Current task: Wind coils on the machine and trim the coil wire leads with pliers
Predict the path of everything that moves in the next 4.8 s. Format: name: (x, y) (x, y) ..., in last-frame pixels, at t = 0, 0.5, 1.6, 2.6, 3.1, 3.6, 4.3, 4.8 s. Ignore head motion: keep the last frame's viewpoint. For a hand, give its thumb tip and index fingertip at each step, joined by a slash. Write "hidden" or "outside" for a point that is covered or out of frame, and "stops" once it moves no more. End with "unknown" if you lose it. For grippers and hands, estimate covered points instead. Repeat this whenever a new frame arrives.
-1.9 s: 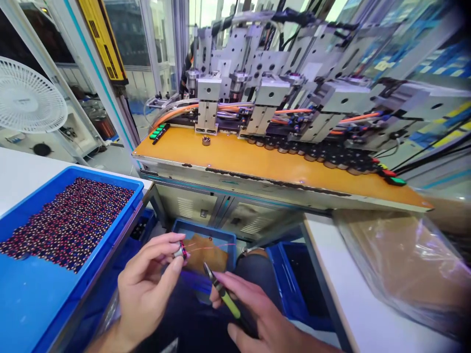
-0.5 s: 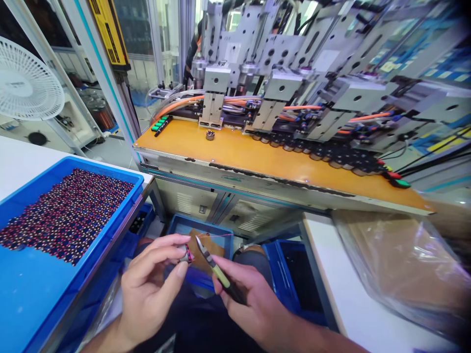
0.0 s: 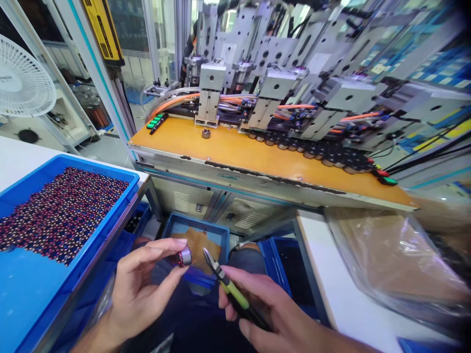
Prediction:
green and black cutting pliers: (232, 288) (225, 296) (226, 288) hidden hidden hidden (239, 138) (232, 141)
red wire wound stator: (184, 257) (184, 262) (182, 261) outside outside outside hidden hidden
copper wire wound stator: (206, 133) (206, 133) (206, 133) (206, 133) (206, 133) (206, 133) (198, 128) (183, 205)
left hand: (177, 273)/(159, 252) (175, 279)/(163, 260) (176, 276)/(168, 254) (3, 279)/outside (13, 255)/(6, 258) outside (211, 116)/(203, 110) (191, 217)/(164, 181)
right hand: (239, 320)/(220, 267) (235, 333)/(206, 272) (228, 313)/(212, 309) unknown

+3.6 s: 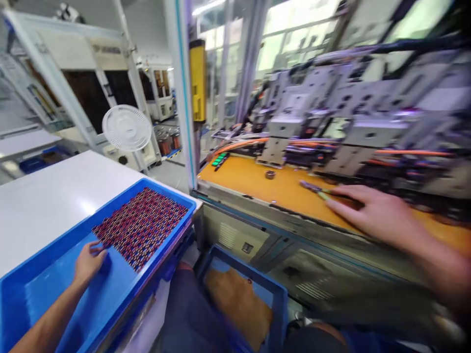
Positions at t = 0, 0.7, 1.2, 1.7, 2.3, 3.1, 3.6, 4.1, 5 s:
green and black cutting pliers: hidden (316, 182) (307, 185) (318, 194) stops
copper wire wound stator: (270, 175) (263, 167) (251, 245) (234, 298) (243, 303) (263, 320) (267, 327) (269, 331) outside
left hand: (106, 245)/(100, 244) (283, 158)/(273, 152) (272, 265)/(241, 220) (228, 315)/(221, 282) (253, 320)/(239, 275) (271, 336)/(261, 283) (273, 340)/(268, 287) outside/(292, 330) outside

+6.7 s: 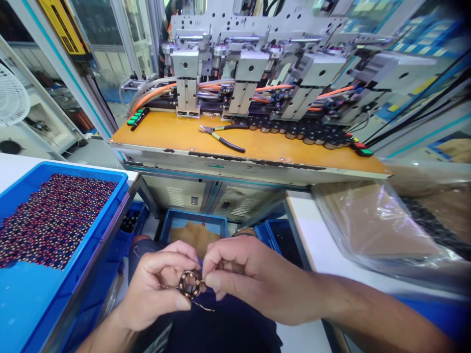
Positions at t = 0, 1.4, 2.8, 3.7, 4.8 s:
copper wire wound stator: (190, 284) (183, 286) (194, 273) (196, 270) (191, 283)
left hand: (193, 310)/(195, 268) (189, 314)/(193, 275) (190, 270)/(204, 272) (190, 270)/(199, 264) (181, 274)/(199, 270)
right hand: (205, 282)/(211, 291) (202, 284)/(196, 284) (210, 276)/(205, 275) (209, 279)/(206, 274) (202, 275)/(196, 280)

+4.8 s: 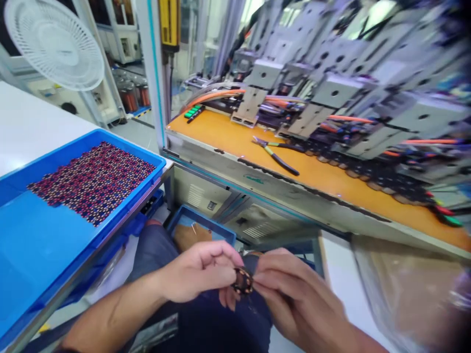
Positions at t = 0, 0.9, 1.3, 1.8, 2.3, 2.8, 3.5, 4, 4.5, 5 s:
copper wire wound stator: (242, 281) (222, 261) (219, 257) (226, 252) (247, 250) (242, 255) (240, 254) (240, 267) (225, 250) (203, 234)
left hand: (239, 270)/(242, 271) (220, 270)/(224, 256) (223, 279)/(205, 258) (224, 267)/(221, 251) (215, 229)/(217, 225) (248, 272)/(251, 247) (236, 262)/(243, 251) (228, 275)/(246, 270) (216, 262)/(235, 264) (198, 243)/(209, 239)

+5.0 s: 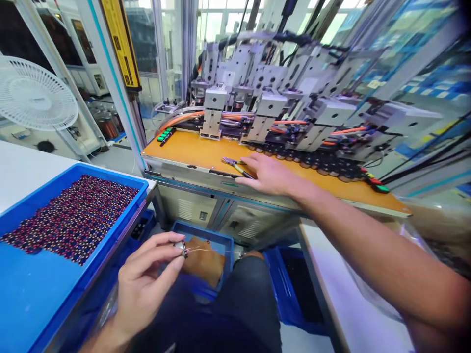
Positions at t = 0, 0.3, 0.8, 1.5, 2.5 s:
green and black cutting pliers: (241, 168) (245, 231) (227, 287) (225, 284) (236, 286)
copper wire wound stator: (180, 249) (185, 248) (193, 247) (194, 249) (199, 257)
left hand: (178, 259)/(184, 253) (182, 257)/(189, 252) (190, 259)/(198, 250) (190, 261)/(199, 255) (188, 273)/(182, 250)
right hand: (239, 178)/(239, 163) (249, 242)/(234, 221) (234, 326)/(212, 267) (224, 307)/(214, 301) (248, 328)/(220, 270)

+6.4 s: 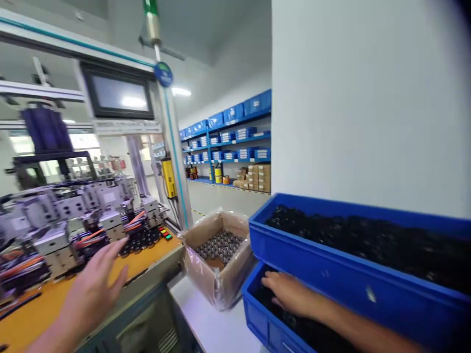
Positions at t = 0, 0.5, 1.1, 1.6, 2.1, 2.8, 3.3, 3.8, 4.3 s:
bare steel stator core: hidden hidden (216, 241) (197, 329) outside outside outside outside outside
black plastic end cap: hidden hidden hidden (229, 307) outside outside outside outside outside
left hand: (126, 261)/(125, 240) (218, 252)/(213, 251) (223, 245)/(218, 245) (207, 345)/(201, 314) outside/(232, 344) outside/(229, 343) outside/(228, 347) outside outside
right hand: (275, 298)/(264, 291) (282, 299)/(268, 307) (269, 297)/(266, 312) (235, 303)/(230, 303) outside/(232, 352) outside/(234, 352) outside outside outside

